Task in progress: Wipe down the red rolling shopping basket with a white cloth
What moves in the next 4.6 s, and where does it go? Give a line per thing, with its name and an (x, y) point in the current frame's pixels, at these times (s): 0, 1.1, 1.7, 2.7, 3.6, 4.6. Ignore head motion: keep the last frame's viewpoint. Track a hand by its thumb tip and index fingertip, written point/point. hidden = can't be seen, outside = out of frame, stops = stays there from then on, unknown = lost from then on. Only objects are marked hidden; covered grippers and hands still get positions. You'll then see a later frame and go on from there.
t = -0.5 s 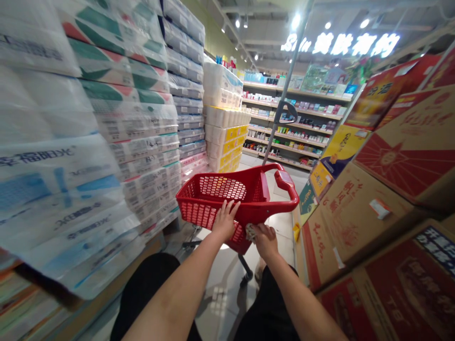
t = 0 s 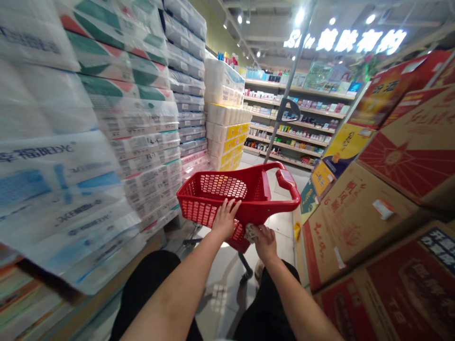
red rolling shopping basket: (235, 198) (235, 198) (234, 201) (231, 210) (236, 212) (252, 192)
white cloth: (252, 232) (250, 235) (259, 219) (254, 228) (258, 237) (254, 214)
left hand: (230, 221)/(239, 202) (232, 221)/(239, 202) (230, 222)/(239, 203) (219, 231)/(230, 211) (219, 230)/(226, 212) unknown
right hand: (259, 236)/(251, 227) (256, 237)/(250, 231) (267, 220)/(261, 210) (259, 225)/(261, 216) (267, 231)/(272, 233) (265, 210)/(259, 201)

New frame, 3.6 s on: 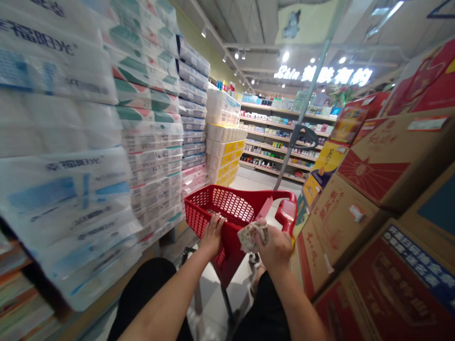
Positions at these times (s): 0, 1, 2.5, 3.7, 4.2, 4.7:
red rolling shopping basket: (233, 217) (246, 198) (249, 208) (240, 207) stops
white cloth: (251, 236) (249, 218) (234, 210) (213, 214) (222, 229) (225, 225)
right hand: (259, 230)/(264, 232) (258, 214)/(253, 206) (267, 208)/(268, 203) (248, 205)/(244, 204) stops

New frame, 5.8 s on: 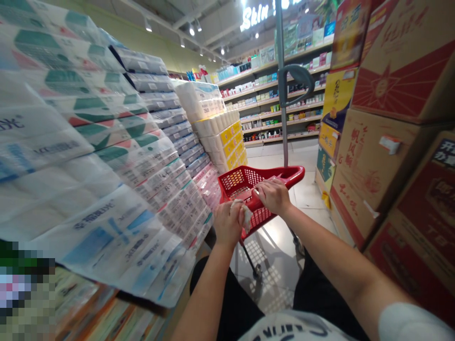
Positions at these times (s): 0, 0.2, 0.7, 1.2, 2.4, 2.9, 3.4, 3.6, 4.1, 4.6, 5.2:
white cloth: (245, 214) (243, 218) (239, 218) (234, 218) (244, 217) (246, 215) (248, 218) (249, 218) (250, 218) (250, 215) (247, 210)
right hand: (259, 188)/(256, 189) (259, 188)/(256, 190) (259, 188)/(257, 189) (260, 187)/(256, 188) (251, 193)/(250, 195) stops

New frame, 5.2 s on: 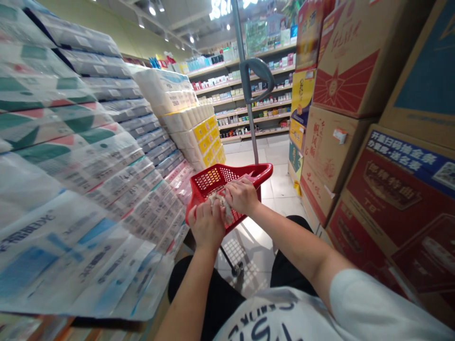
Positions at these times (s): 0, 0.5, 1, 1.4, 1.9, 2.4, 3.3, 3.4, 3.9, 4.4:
white cloth: (223, 205) (221, 203) (220, 204) (222, 208) (222, 213) (220, 214) (215, 214) (216, 216) (218, 215) (220, 206)
left hand: (222, 207)/(217, 199) (223, 208)/(219, 199) (221, 207)/(216, 199) (219, 207)/(216, 201) (215, 204)/(212, 204) (213, 206)/(211, 206) (209, 211)/(207, 207) (209, 206)/(208, 210) (211, 208)/(209, 206) (224, 214)/(219, 203)

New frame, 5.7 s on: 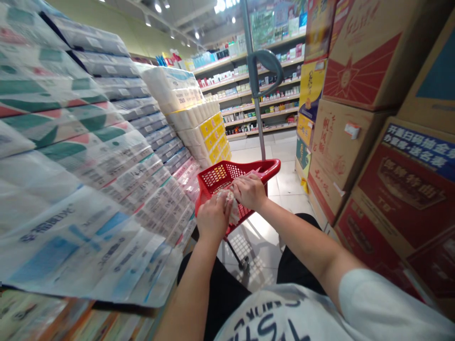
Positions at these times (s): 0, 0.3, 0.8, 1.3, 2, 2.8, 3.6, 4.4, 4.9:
white cloth: (230, 205) (231, 206) (231, 209) (229, 209) (230, 193) (223, 193) (232, 195) (218, 193) (224, 191)
left hand: (230, 202)/(226, 195) (229, 201)/(224, 194) (226, 200)/(222, 200) (226, 204)/(221, 187) (229, 204)/(224, 189) (222, 202)/(217, 195) (220, 202)/(218, 197) (221, 205)/(219, 205) (216, 207)/(215, 201)
right hand: (234, 186)/(233, 188) (234, 187)/(233, 189) (233, 188)/(232, 189) (227, 205)/(222, 197) (240, 194)/(237, 198) (231, 197)/(225, 184) (239, 209)/(226, 198) (216, 202)/(211, 191) (226, 201)/(219, 199)

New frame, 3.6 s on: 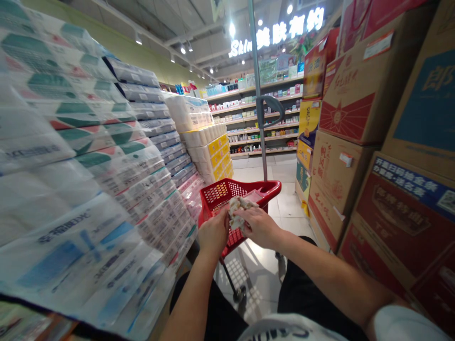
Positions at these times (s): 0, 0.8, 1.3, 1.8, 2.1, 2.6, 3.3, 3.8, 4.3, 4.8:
white cloth: (239, 210) (227, 207) (232, 206) (250, 198) (254, 198) (254, 198) (248, 201) (253, 197) (253, 198) (248, 200)
left hand: (227, 216)/(225, 212) (228, 220)/(225, 220) (222, 221)/(222, 216) (225, 221)/(225, 216) (224, 221)/(225, 217) (224, 221)/(224, 216) (223, 221)/(223, 219) stops
right hand: (244, 225)/(234, 213) (225, 215)/(221, 205) (233, 215)/(227, 214) (231, 216)/(229, 207) (229, 213)/(231, 213) (228, 209)/(231, 213) (234, 214)/(228, 214) (229, 209)/(230, 212) (229, 210)/(227, 211) (233, 214)/(226, 210)

